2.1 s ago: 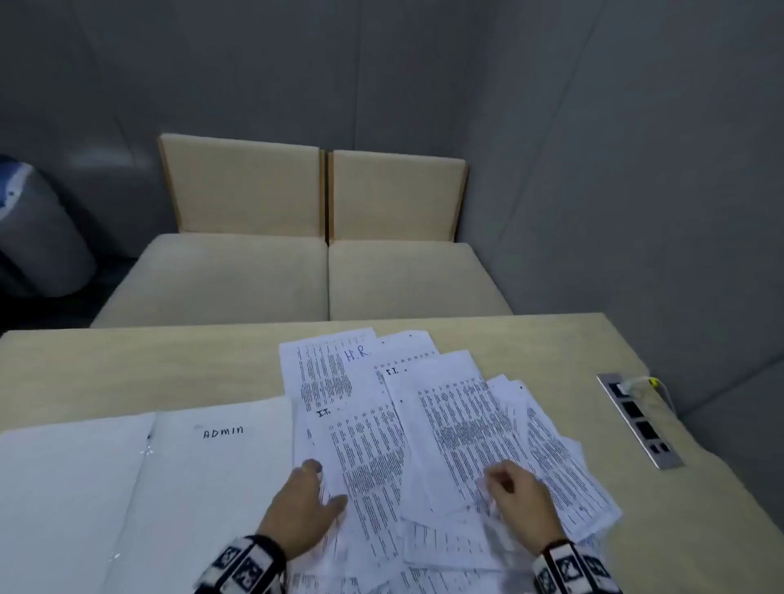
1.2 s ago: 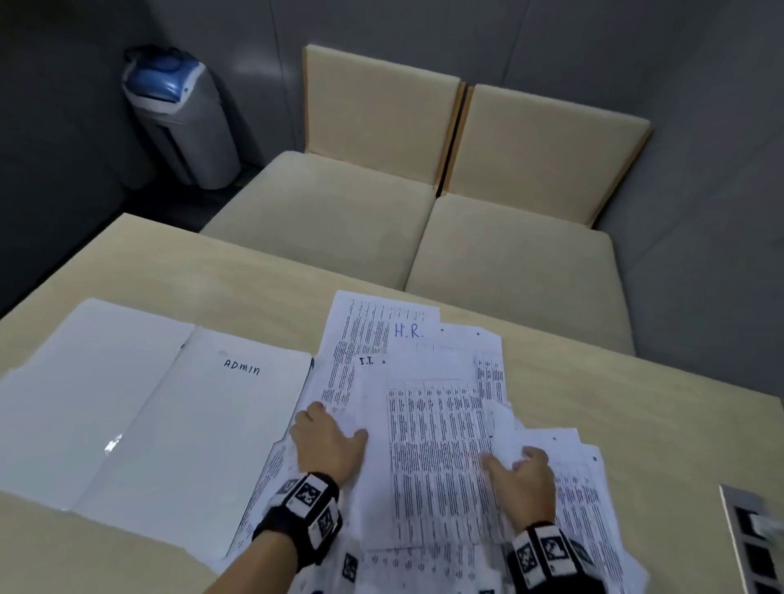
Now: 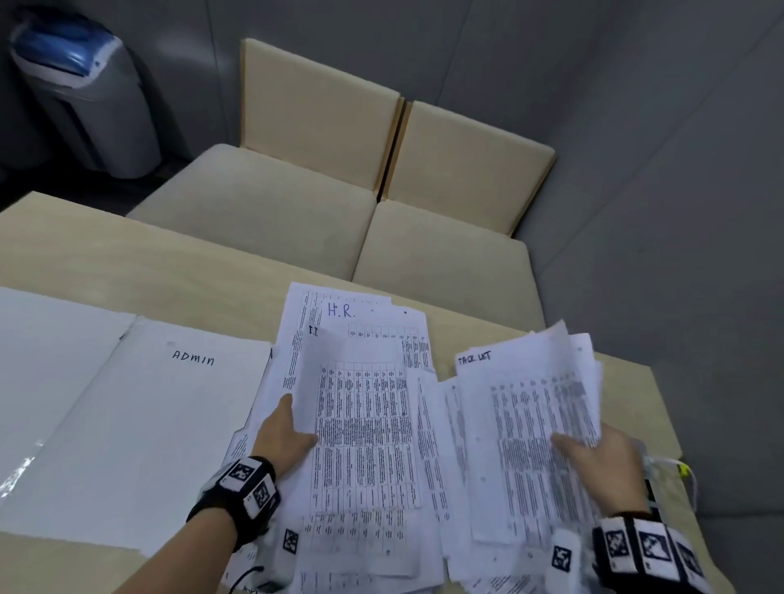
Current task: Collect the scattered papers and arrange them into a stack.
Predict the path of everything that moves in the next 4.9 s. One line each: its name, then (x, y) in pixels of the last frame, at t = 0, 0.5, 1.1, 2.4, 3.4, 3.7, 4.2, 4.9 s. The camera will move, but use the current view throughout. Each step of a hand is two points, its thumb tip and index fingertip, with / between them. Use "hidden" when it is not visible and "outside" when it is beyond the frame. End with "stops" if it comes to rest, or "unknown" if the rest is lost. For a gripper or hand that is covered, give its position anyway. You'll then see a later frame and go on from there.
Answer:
stack of printed papers: (423, 447) (439, 406) (365, 423) (382, 411) (360, 426) (369, 421) (395, 427) (399, 438)
left hand: (318, 441)/(299, 407) (327, 389)/(298, 380) (295, 442)/(269, 456) (215, 372)/(209, 405) (303, 409)/(254, 385) (326, 418)/(293, 389) (314, 424)/(266, 399) (281, 396)/(273, 383)
right hand: (556, 436)/(562, 437) (499, 379)/(504, 362) (435, 428)/(434, 431) (466, 397)/(459, 397) (421, 422)/(455, 417) (382, 425)/(414, 412) (436, 447)/(466, 437) (451, 454)/(476, 446)

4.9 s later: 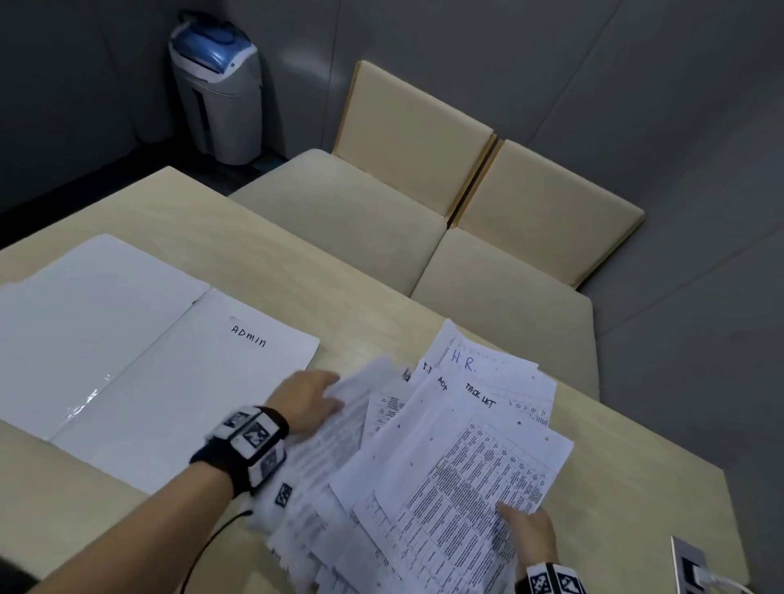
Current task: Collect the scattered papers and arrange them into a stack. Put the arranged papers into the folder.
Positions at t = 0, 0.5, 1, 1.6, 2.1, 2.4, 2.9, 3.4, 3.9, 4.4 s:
stack of printed papers: (441, 472) (426, 440) (428, 460) (546, 313) (480, 342) (515, 321) (512, 344) (510, 341) (507, 358) (495, 352)
left hand: (341, 399)/(334, 384) (356, 314)/(359, 312) (387, 431)/(359, 390) (462, 359)/(436, 297) (421, 342)/(366, 291) (426, 337)/(386, 297) (421, 348)/(386, 281) (426, 339)/(409, 293) (431, 363)/(405, 304) (422, 353)/(394, 308)
right hand: (489, 504)/(515, 503) (478, 499)/(480, 491) (462, 478)/(488, 468) (531, 416)/(547, 388) (508, 411)/(509, 411) (531, 414)/(532, 413) (491, 428)/(507, 402) (493, 419)/(510, 404) (488, 423)/(505, 402) (491, 427)/(505, 406)

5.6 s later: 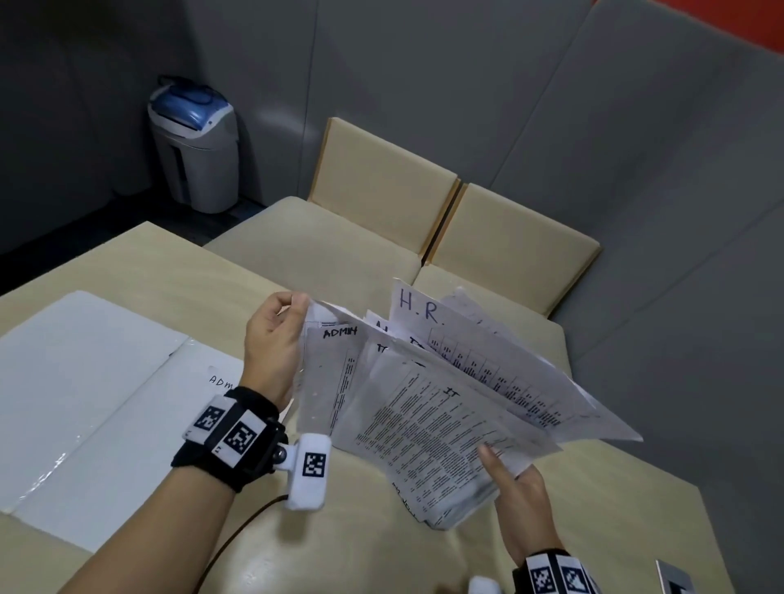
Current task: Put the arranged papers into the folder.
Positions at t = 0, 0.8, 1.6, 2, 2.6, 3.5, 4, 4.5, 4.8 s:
stack of printed papers: (447, 398) (446, 405) (460, 400) (453, 402) (465, 396) (466, 383) (458, 390) (441, 398) (434, 403)
left hand: (301, 294)/(307, 305) (275, 356)/(294, 354) (372, 356)/(362, 368) (324, 352)/(348, 357) (414, 423)/(395, 356) (411, 386)/(393, 336) (403, 388)/(400, 361) (401, 382)/(397, 359) (398, 378)/(395, 362)
right hand: (477, 448)/(470, 445) (486, 446)/(478, 455) (469, 454)/(478, 435) (476, 455)/(478, 445) (457, 451)/(473, 424) (519, 400)/(504, 405) (553, 383)/(538, 382) (523, 375)/(517, 384) (513, 379)/(507, 352)

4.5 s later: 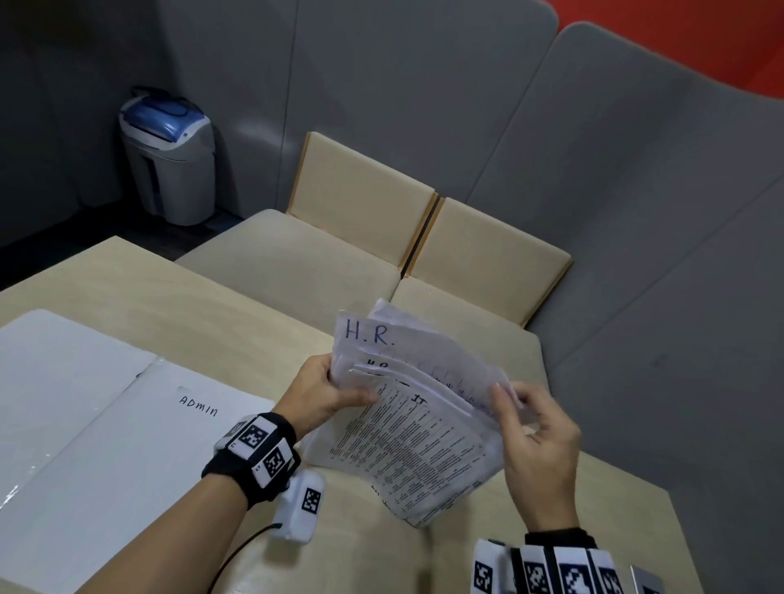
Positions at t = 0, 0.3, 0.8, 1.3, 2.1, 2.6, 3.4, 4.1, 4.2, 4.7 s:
stack of printed papers: (416, 414) (410, 419) (413, 405) (433, 416) (414, 420) (416, 419) (407, 414) (427, 426) (438, 420) (430, 454)
left hand: (377, 399)/(372, 376) (374, 395)/(372, 379) (365, 382)/(367, 364) (390, 394)/(384, 359) (386, 394)/(359, 360) (386, 327)/(371, 348) (372, 391)/(368, 384) (368, 403)/(366, 382) (378, 401)/(376, 383) (375, 439)/(364, 408)
right hand: (494, 390)/(489, 398) (485, 393)/(479, 367) (460, 452)/(521, 393) (469, 435)/(477, 414) (474, 422)/(485, 399) (489, 401)/(477, 399) (443, 462)/(480, 437) (504, 445)/(507, 432) (505, 442)/(510, 428) (488, 469)/(536, 423)

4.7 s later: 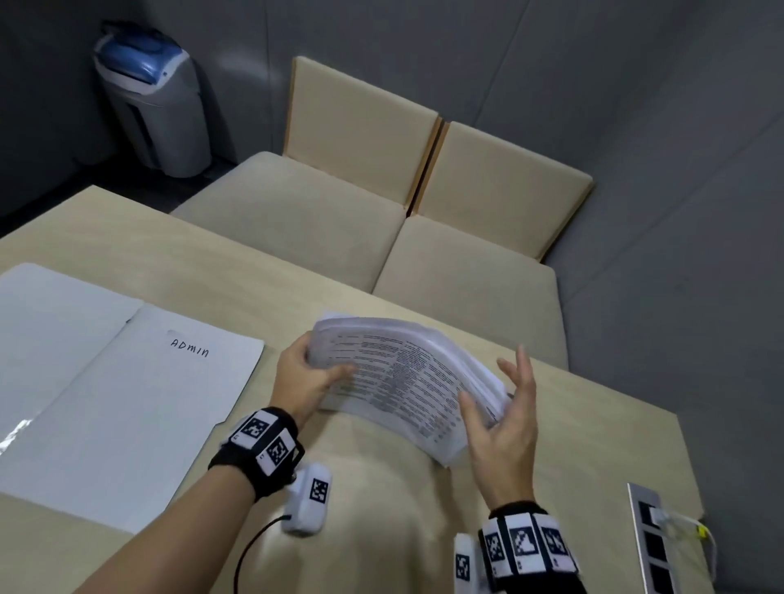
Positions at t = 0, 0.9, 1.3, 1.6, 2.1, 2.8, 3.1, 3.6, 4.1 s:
stack of printed papers: (407, 382) (419, 374) (417, 361) (416, 358) (417, 358) (406, 369) (334, 365) (186, 328) (141, 424)
white folder labelled ADMIN: (96, 389) (96, 389) (96, 389) (96, 389) (96, 389) (96, 389) (96, 389) (96, 389) (70, 392)
left hand: (354, 370)/(342, 341) (345, 349)/(342, 326) (373, 342)/(349, 327) (351, 287)/(351, 307) (352, 286)/(350, 299) (336, 331)/(334, 330) (288, 311)/(287, 318) outside outside
right hand: (466, 395)/(516, 347) (464, 407)/(482, 372) (441, 398)/(447, 385) (476, 370)/(516, 327) (464, 385)/(521, 336) (457, 375)/(472, 354) (389, 353)/(413, 295) (223, 339)/(224, 325) (168, 439)/(193, 435)

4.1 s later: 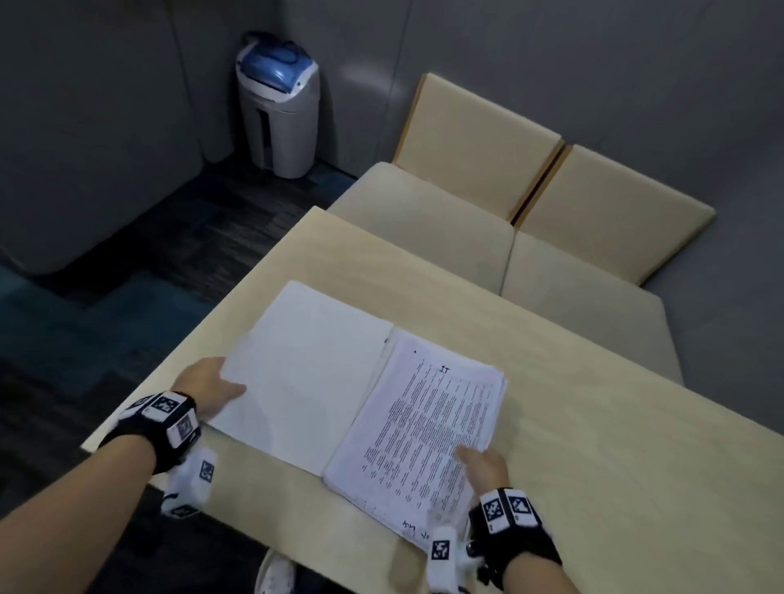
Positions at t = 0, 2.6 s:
white folder labelled ADMIN: (343, 398) (312, 318)
left hand: (245, 386)/(232, 376) (336, 345)/(342, 344)
right hand: (459, 453)/(462, 449) (635, 371)/(634, 363)

